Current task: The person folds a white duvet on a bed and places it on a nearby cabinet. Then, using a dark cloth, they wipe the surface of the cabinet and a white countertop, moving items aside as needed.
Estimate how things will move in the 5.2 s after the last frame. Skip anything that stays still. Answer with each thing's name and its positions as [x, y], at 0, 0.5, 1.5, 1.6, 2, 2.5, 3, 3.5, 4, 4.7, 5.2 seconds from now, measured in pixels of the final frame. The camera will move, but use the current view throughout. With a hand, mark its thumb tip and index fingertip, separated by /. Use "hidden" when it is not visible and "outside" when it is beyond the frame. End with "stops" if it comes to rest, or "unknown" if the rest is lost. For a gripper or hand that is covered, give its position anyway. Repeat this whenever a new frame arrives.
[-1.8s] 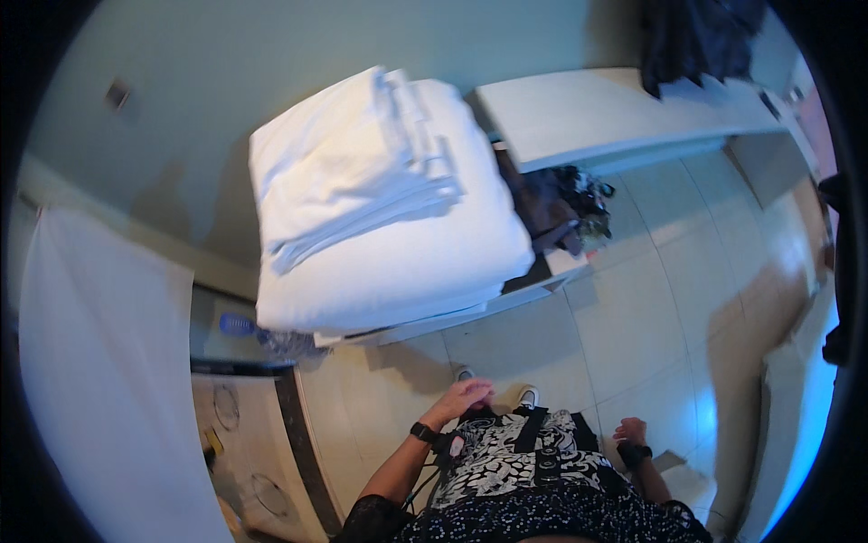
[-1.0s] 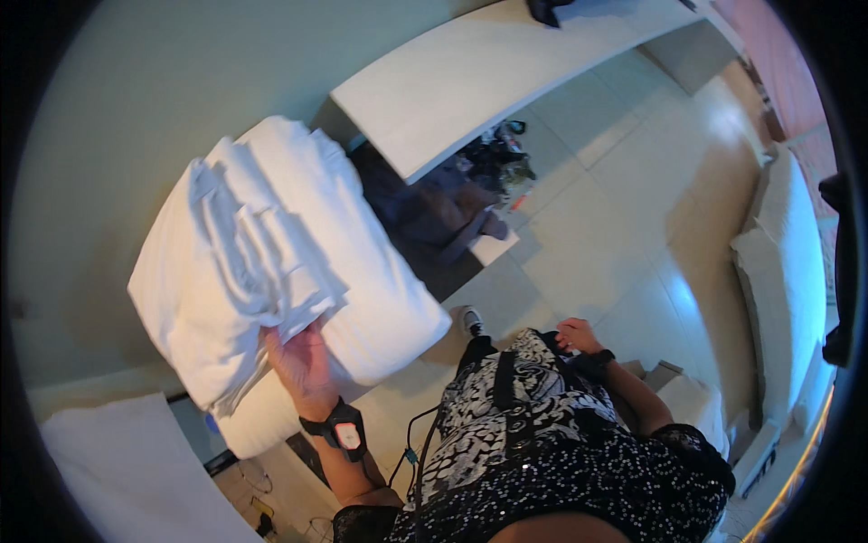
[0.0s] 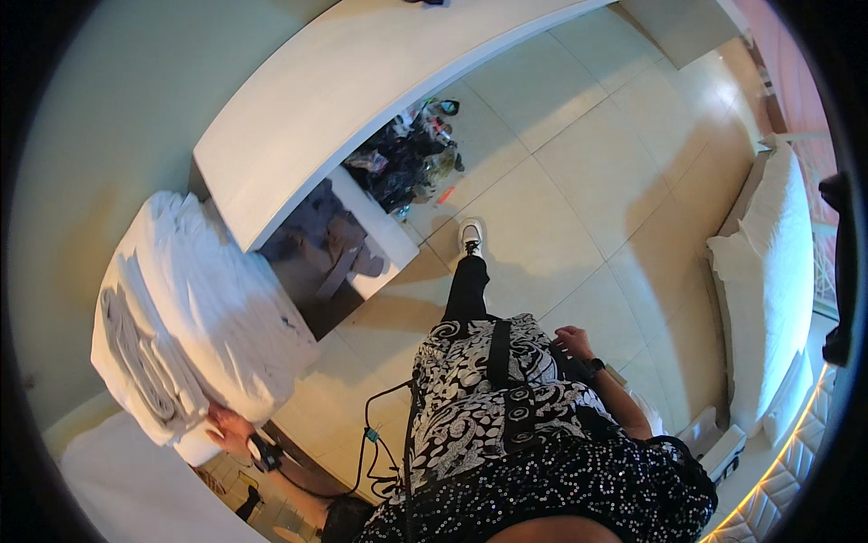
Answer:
left hand: [206, 433]/[206, 418] [320, 403]/[331, 399] [337, 137]/[327, 124] [341, 145]/[324, 128] [377, 268]/[348, 248] [376, 320]/[343, 311] [296, 500]/[260, 496] outside unknown
right hand: [558, 330]/[555, 331] [556, 306]/[552, 306] [568, 308]/[565, 309] [572, 297]/[568, 299] [574, 270]/[568, 273] [621, 178]/[614, 180] outside unknown

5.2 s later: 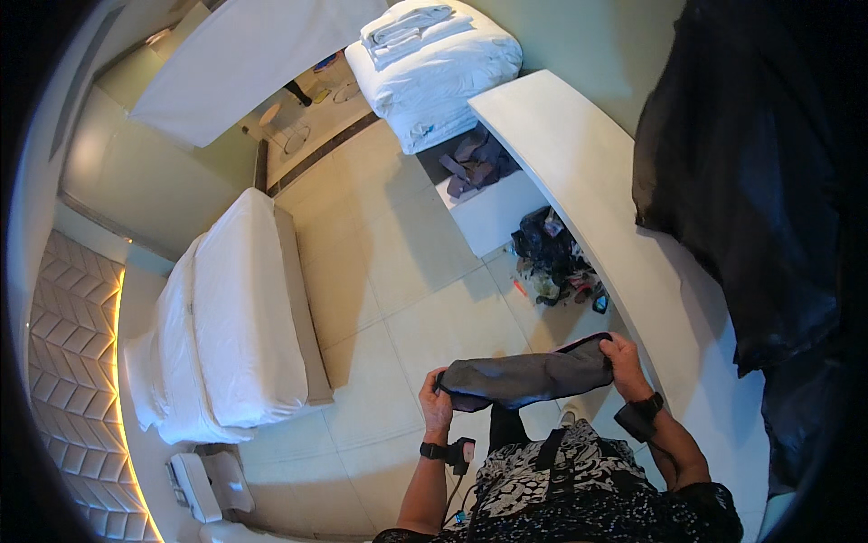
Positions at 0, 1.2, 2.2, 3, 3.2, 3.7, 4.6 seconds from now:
gray and purple cleaning cloth: [526, 376] [425, 239] [438, 177] [575, 67] [577, 117] [574, 126] [579, 113]
left hand: [449, 379]/[449, 367] [416, 264]/[431, 259] [413, 227]/[434, 237] [486, 35]/[495, 43] [504, 98]/[503, 100] [530, 144]/[540, 129] [541, 90]/[543, 79]
right hand: [603, 341]/[594, 344] [529, 278]/[519, 273] [514, 188]/[515, 188] [629, 92]/[634, 90] [629, 165]/[639, 159] [612, 163]/[617, 155] [632, 133]/[637, 124]

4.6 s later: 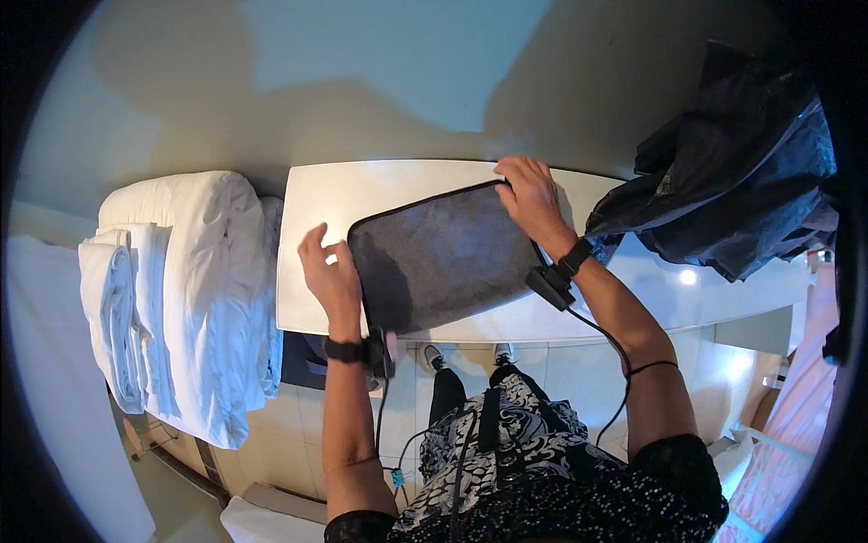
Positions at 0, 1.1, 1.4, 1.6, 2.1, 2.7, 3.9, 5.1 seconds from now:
gray and purple cleaning cloth: [445, 258] [342, 201] [344, 193] [369, 185] [508, 226] [406, 290] [431, 260] [515, 286]
left hand: [347, 247]/[333, 228] [336, 234]/[318, 205] [338, 196]/[314, 177] [370, 191]/[343, 171] [508, 251]/[492, 213] [410, 317]/[378, 287] [429, 286]/[405, 247] [507, 333]/[502, 292]
right hand: [500, 196]/[499, 179] [381, 233]/[363, 198] [384, 215]/[372, 183] [418, 210]/[407, 182] [548, 281]/[542, 248] [466, 338]/[434, 305] [477, 303]/[460, 275] [534, 334]/[533, 286]

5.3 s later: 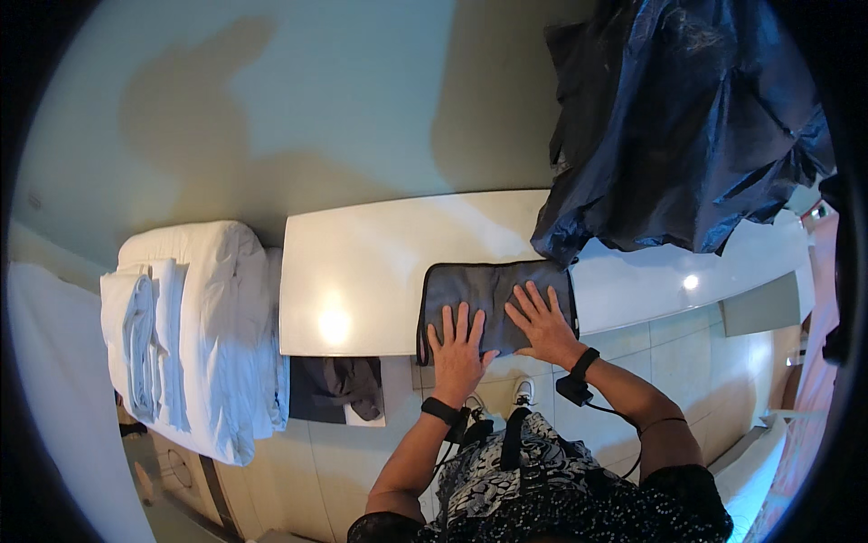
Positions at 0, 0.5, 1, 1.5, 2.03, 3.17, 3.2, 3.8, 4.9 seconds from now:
gray and purple cleaning cloth: [496, 310] [493, 306] [543, 306] [628, 290] [555, 303] [502, 244] [505, 246] [636, 276] [552, 301]
left hand: [493, 353]/[480, 313] [484, 354]/[477, 307] [530, 349]/[531, 301] [624, 329]/[631, 289] [559, 353]/[548, 307] [502, 240]/[481, 220] [503, 240]/[480, 220] [635, 287]/[619, 264] [527, 347]/[525, 307]
right hand: [518, 354]/[508, 307] [514, 354]/[501, 307] [561, 336]/[550, 312] [641, 324]/[640, 298] [574, 344]/[566, 306] [522, 239]/[518, 222] [522, 240]/[517, 222] [646, 284]/[641, 262] [582, 344]/[568, 304]

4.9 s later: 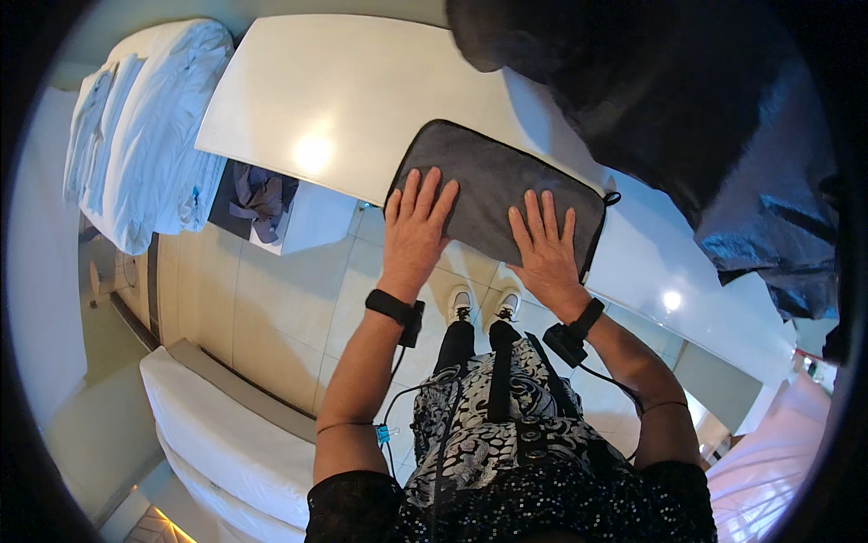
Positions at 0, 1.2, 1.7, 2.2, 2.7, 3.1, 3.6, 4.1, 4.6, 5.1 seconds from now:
gray and purple cleaning cloth: [496, 197] [482, 201] [654, 281] [683, 273] [694, 255] [696, 254] [699, 252] [694, 319] [666, 305] [624, 284]
left hand: [443, 234]/[454, 183] [436, 231]/[441, 173] [614, 307]/[645, 264] [663, 272]/[676, 237] [693, 234]/[693, 204] [681, 231]/[681, 203] [688, 251]/[691, 216] [670, 343]/[686, 311] [629, 331]/[652, 299] [576, 313]/[599, 275]
right hand: [511, 268]/[512, 210] [498, 248]/[483, 215] [650, 317]/[654, 295] [668, 314]/[690, 282] [708, 258]/[711, 237] [694, 249]/[711, 222] [706, 263]/[715, 239] [682, 357]/[701, 322] [664, 340]/[675, 312] [632, 319]/[633, 293]

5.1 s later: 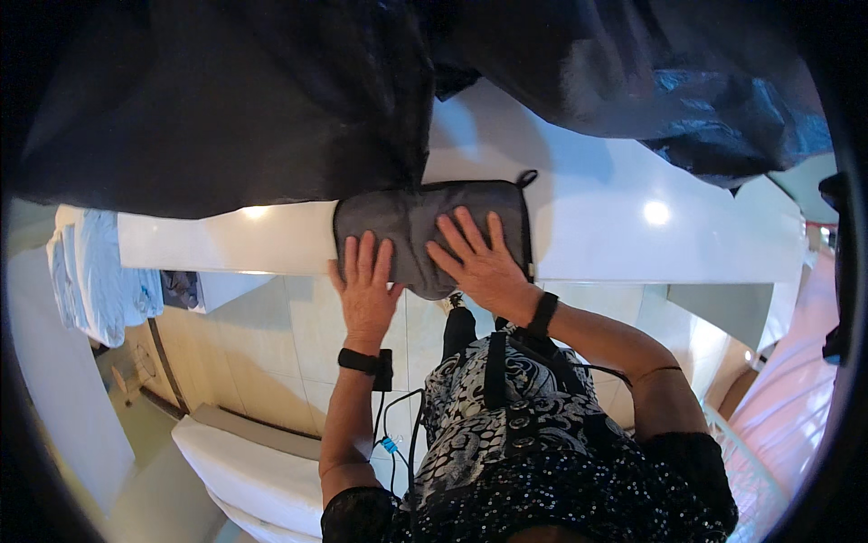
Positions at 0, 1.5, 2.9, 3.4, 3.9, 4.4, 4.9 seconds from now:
gray and purple cleaning cloth: [431, 236] [606, 223] [628, 141] [656, 154] [649, 165] [563, 225] [588, 258]
left hand: [398, 283]/[386, 241] [579, 245]/[590, 197] [604, 136]/[595, 111] [643, 153]/[633, 123] [636, 176]/[629, 133] [538, 235]/[525, 189] [568, 283]/[556, 243]
right hand: [461, 270]/[433, 244] [615, 272]/[618, 240] [644, 160]/[656, 131] [671, 171]/[680, 141] [655, 201]/[665, 162] [577, 296]/[578, 236] [616, 301]/[607, 282]

